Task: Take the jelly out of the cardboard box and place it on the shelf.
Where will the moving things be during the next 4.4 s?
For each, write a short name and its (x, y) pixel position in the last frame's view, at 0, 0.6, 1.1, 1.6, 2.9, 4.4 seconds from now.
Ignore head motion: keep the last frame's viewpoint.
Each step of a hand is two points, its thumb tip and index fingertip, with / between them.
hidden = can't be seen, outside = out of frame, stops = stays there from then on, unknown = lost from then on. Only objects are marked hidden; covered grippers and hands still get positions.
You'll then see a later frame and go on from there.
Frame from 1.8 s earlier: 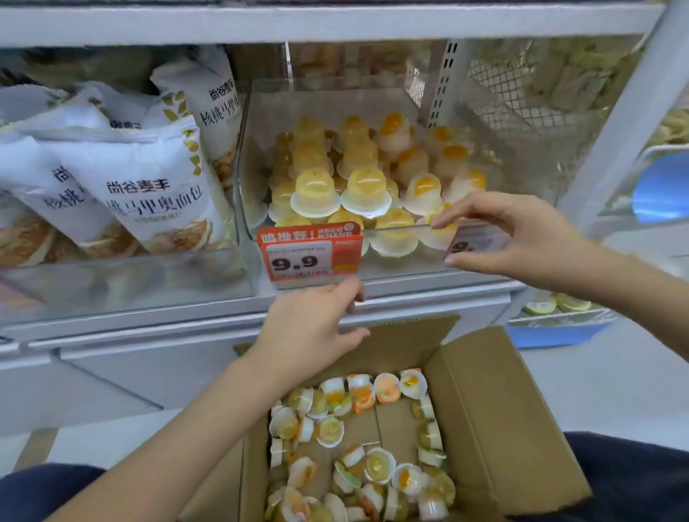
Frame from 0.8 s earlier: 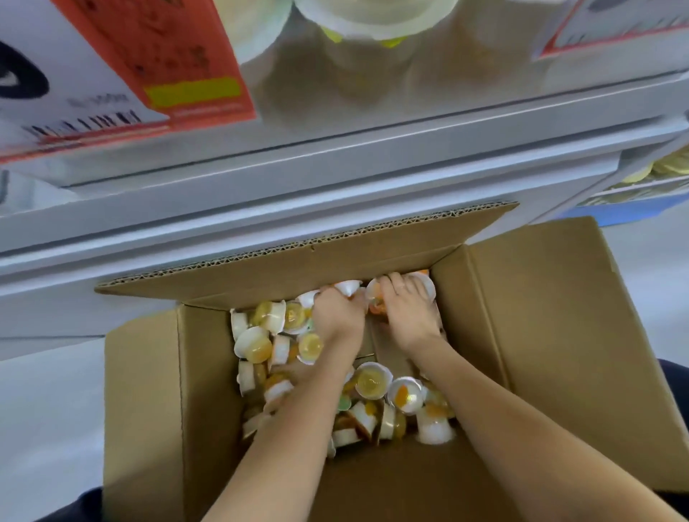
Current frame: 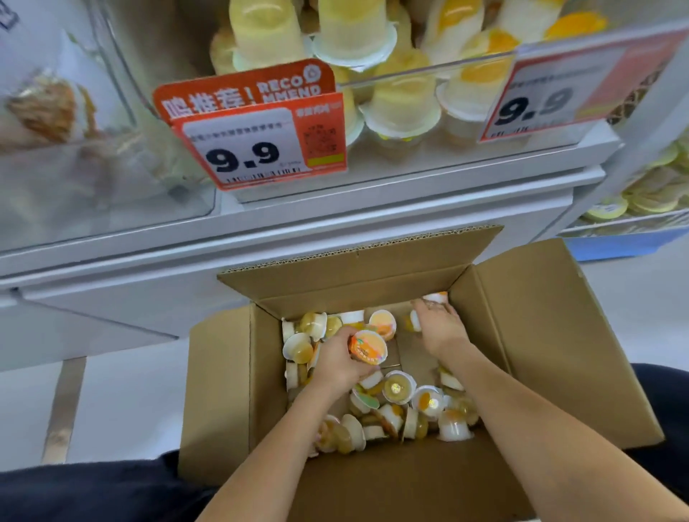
orange and white jelly cup: (367, 347) (363, 346) (398, 293) (397, 194) outside hidden
orange and white jelly cup: (418, 319) (407, 326) (423, 254) (511, 132) outside outside
left hand: (382, 366)/(366, 338) (374, 366)/(360, 338) (412, 322)/(391, 269) (496, 262)/(429, 71) (348, 176)/(310, 95) (325, 346)/(339, 329)
right hand: (425, 327)/(415, 298) (425, 328)/(400, 307) (414, 265)/(413, 242) (533, 186)/(436, 112) outside (470, 371)/(455, 353)

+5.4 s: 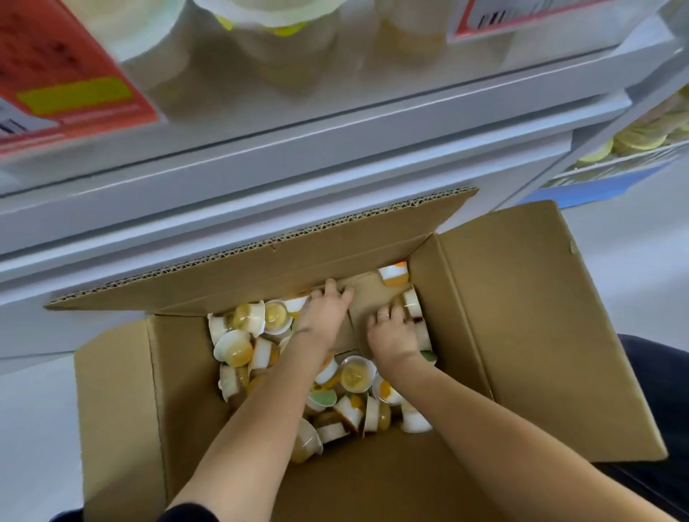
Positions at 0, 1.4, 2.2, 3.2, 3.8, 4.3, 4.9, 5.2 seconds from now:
orange and white jelly cup: (296, 306) (296, 306) (296, 306) (296, 306) (300, 307) (313, 300) (307, 328) (197, 499)
orange and white jelly cup: (394, 273) (394, 273) (394, 273) (394, 273) (391, 274) (385, 281) (377, 301) hidden

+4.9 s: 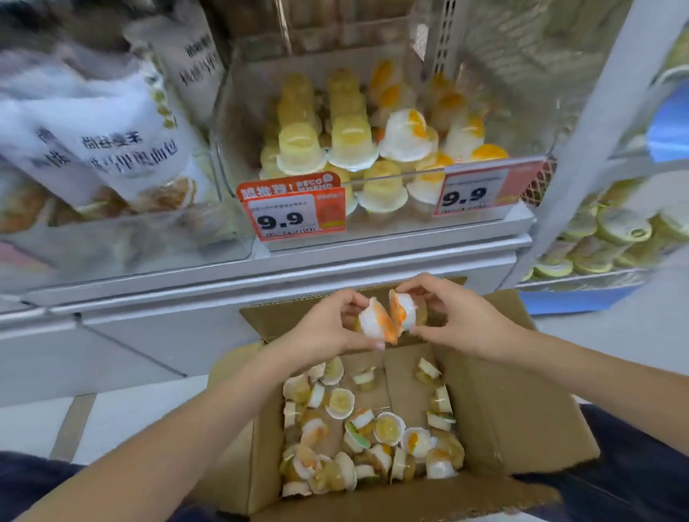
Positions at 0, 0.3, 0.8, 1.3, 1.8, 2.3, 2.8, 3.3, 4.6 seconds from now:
orange and white jelly cup: (374, 321) (367, 299) (375, 305) (379, 305) (439, 75) hidden hidden hidden hidden
orange and white jelly cup: (407, 310) (411, 297) (419, 294) (426, 297) (480, 51) (431, 53) (426, 75) stops
orange and white jelly cup: (417, 441) (417, 441) (417, 441) (417, 441) (417, 441) (417, 441) (417, 441) (417, 441) (414, 400)
left hand: (384, 349)/(374, 310) (389, 309)/(387, 278) (393, 301)/(403, 284) (413, 319)/(416, 300) (358, 238)/(347, 215) (352, 246)/(341, 219) (351, 251)/(342, 221) (354, 365)/(359, 341) (385, 451)/(395, 432)
right hand: (407, 330)/(396, 294) (407, 325)/(386, 270) (400, 347)/(381, 266) (399, 346)/(382, 269) (440, 86)/(457, 44) (416, 94)/(408, 46) (427, 96)/(416, 45) (442, 353)/(415, 338) (412, 396)/(405, 388)

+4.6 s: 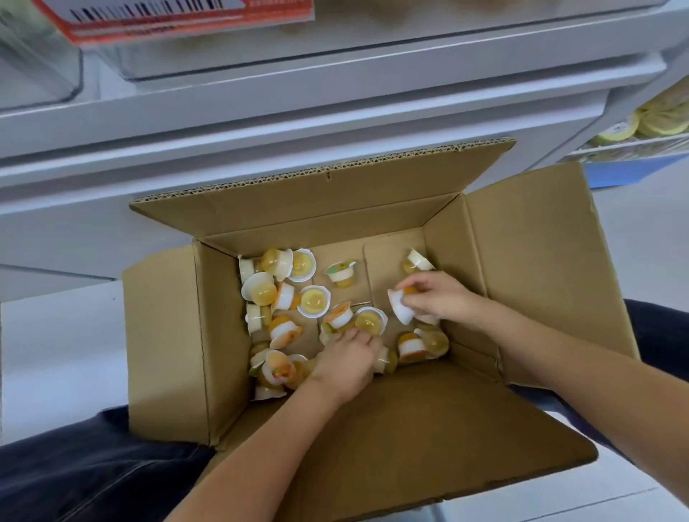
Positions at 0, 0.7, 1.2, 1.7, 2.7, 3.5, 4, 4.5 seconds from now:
orange and white jelly cup: (404, 303) (409, 280) (461, 211) hidden hidden hidden hidden hidden
orange and white jelly cup: (411, 346) (393, 323) (337, 219) (337, 181) (375, 192) hidden hidden hidden
left hand: (368, 356)/(378, 334) (400, 321)/(396, 303) (384, 306)/(358, 202) (537, 338)/outside (497, 295)/outside (275, 103)/outside (259, 65)/outside (257, 76)/outside
right hand: (402, 299)/(392, 289) (412, 269)/(399, 276) (431, 168)/(398, 166) unknown

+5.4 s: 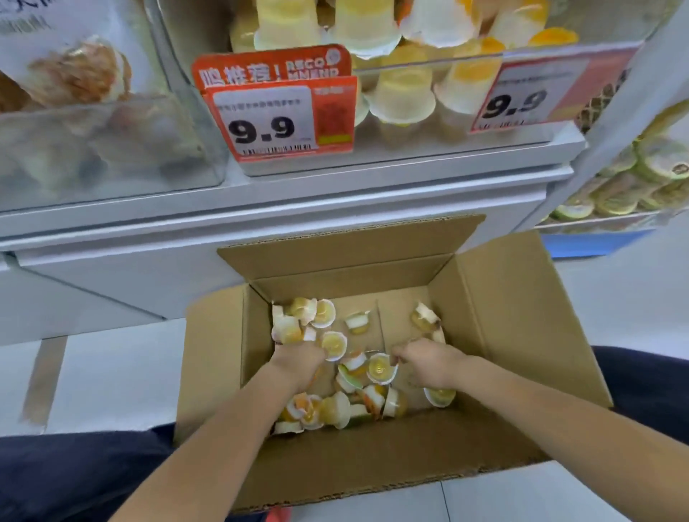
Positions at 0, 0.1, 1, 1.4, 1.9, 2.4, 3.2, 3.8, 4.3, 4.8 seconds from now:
orange and white jelly cup: (303, 407) (303, 407) (329, 330) (362, 281) (407, 267) (438, 319) outside hidden hidden hidden
orange and white jelly cup: (354, 362) (354, 362) (363, 316) (429, 242) (440, 232) (448, 245) outside outside stops
left hand: (304, 367)/(317, 357) (308, 393)/(313, 381) (338, 350)/(332, 313) (381, 292)/(374, 222) (399, 244)/(419, 231) (415, 253)/(439, 254) (342, 190)/(304, 176) (336, 202)/(303, 181) (323, 232)/(296, 205) (312, 361)/(316, 347)
right hand: (412, 372)/(392, 359) (382, 380)/(370, 358) (363, 338)/(359, 296) (411, 277)/(398, 200) (410, 278)/(390, 184) (401, 302)/(380, 191) (506, 1)/outside (502, 55)/outside outside (427, 336)/(409, 328)

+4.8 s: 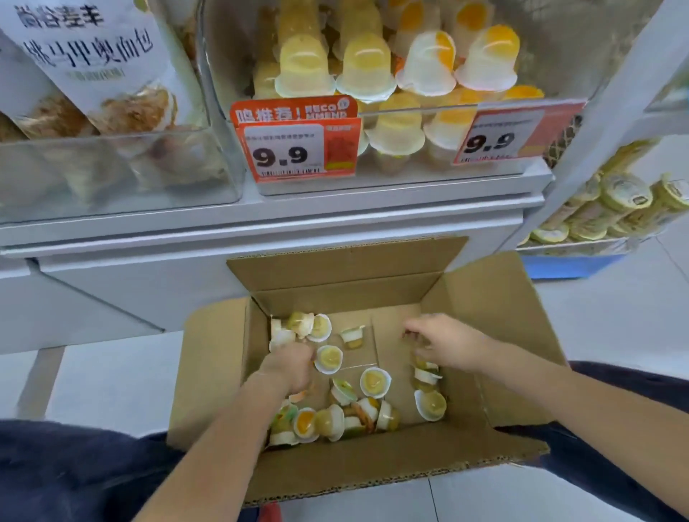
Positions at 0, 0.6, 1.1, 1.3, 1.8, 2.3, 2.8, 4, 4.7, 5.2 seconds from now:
yellow jelly cup with green lid: (329, 422) (331, 416) (353, 295) (352, 234) (398, 217) (396, 210) outside hidden hidden hidden
yellow jelly cup with green lid: (375, 382) (368, 385) (395, 274) (433, 209) (440, 205) (438, 202) outside outside outside hidden
left hand: (310, 370)/(314, 357) (335, 422)/(329, 400) (355, 296)/(361, 283) (345, 219)/(368, 222) (422, 197)/(435, 206) (423, 197)/(445, 203) (314, 168)/(307, 147) (295, 204)/(298, 157) (296, 378)/(303, 353) (309, 368)/(310, 365)
right hand: (419, 346)/(402, 338) (383, 380)/(357, 373) (402, 284)/(382, 257) (428, 240)/(406, 181) (417, 239)/(400, 177) (401, 250)/(390, 165) (364, 21)/outside (355, 5)/outside (424, 374)/(419, 352) (368, 373)/(367, 342)

